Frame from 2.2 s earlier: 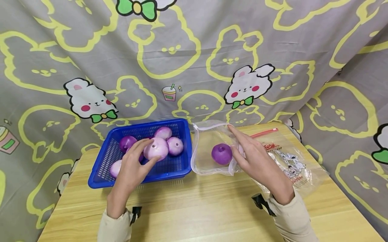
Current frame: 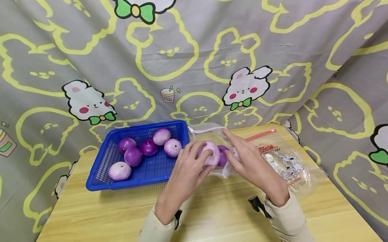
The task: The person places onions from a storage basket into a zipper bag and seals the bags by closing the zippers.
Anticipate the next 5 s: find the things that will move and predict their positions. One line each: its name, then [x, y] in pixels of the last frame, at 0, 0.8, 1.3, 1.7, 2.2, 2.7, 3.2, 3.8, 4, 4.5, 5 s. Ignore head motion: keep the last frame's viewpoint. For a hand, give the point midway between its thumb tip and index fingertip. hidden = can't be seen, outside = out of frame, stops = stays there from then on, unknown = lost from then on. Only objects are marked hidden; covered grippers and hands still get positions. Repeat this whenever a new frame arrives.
clear zipper bag with white zip: [211, 145] [211, 148] [213, 147] [215, 145] [220, 149] [221, 151] [218, 151] [216, 153] [216, 153] [218, 154] [218, 157]
purple and white onion: [209, 154] [209, 158] [209, 158] [209, 156] [220, 166] stops
left hand: [214, 162] [207, 158] [206, 162] [205, 165] [213, 180] [220, 176] [192, 161] [155, 149] [149, 149] [135, 156] [123, 165]
right hand: [225, 141] [224, 142] [230, 138] [235, 135] [241, 133] [239, 133] [236, 131] [234, 135] [233, 135] stops

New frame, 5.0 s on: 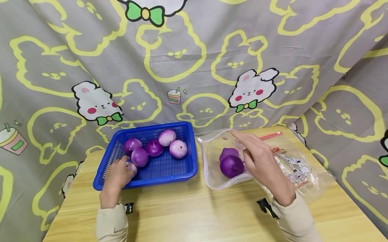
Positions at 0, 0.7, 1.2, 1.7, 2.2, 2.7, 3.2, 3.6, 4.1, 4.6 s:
pale purple onion: [129, 169] [132, 171] [130, 171] [130, 168] [133, 162] [140, 156] [154, 152] [168, 152] [184, 156] [205, 156]
left hand: [129, 165] [130, 170] [128, 169] [128, 165] [133, 160] [140, 155] [155, 153] [169, 154] [185, 159] [207, 162]

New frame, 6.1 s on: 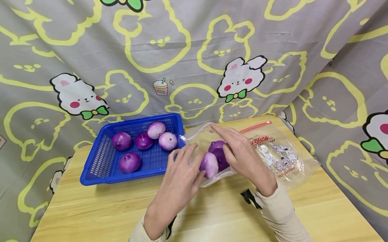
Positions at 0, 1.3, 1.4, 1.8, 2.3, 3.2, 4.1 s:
dark purple onion: [130, 163] [130, 163] [130, 163] [130, 163] [130, 161] [130, 159] [134, 153]
left hand: [205, 163] [168, 139] [165, 138] [156, 142] [141, 146] [131, 158] [134, 152]

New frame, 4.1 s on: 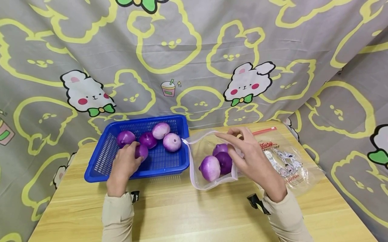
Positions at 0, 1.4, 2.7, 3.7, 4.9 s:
clear zipper bag with white zip: [212, 160] [213, 144] [218, 146] [216, 156] [216, 155]
dark purple onion: [140, 152] [161, 139] [213, 138] [208, 151] [208, 151]
left hand: [139, 151] [163, 141] [214, 144] [188, 144] [176, 156]
right hand: [224, 141] [230, 129] [223, 125] [232, 168] [243, 149]

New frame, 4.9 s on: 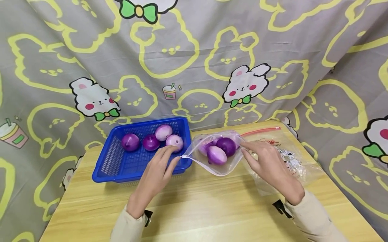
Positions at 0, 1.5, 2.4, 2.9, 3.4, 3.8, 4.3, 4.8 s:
pale purple onion: [175, 143] [177, 145] [167, 153] [166, 147] [166, 144] [166, 139] [171, 136] [190, 142]
left hand: [179, 154] [177, 144] [168, 151] [167, 147] [166, 144] [168, 140] [173, 138] [188, 145]

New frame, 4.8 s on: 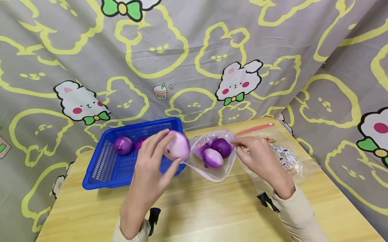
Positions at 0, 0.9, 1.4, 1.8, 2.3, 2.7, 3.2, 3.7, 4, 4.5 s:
clear zipper bag with white zip: [212, 155] [213, 152] [210, 154] [212, 148] [214, 152] [217, 156] [209, 159] [207, 168] stops
pale purple onion: [176, 147] [219, 161] [211, 157] [211, 157] [211, 157] [211, 157] [211, 157] hidden hidden hidden
left hand: [179, 148] [217, 159] [184, 166] [183, 153] [171, 137] [175, 149] [177, 150] [176, 155] stops
right hand: [236, 145] [233, 145] [235, 144] [243, 138] [253, 122] [256, 129] [209, 135] [178, 151] [180, 153] [185, 154]

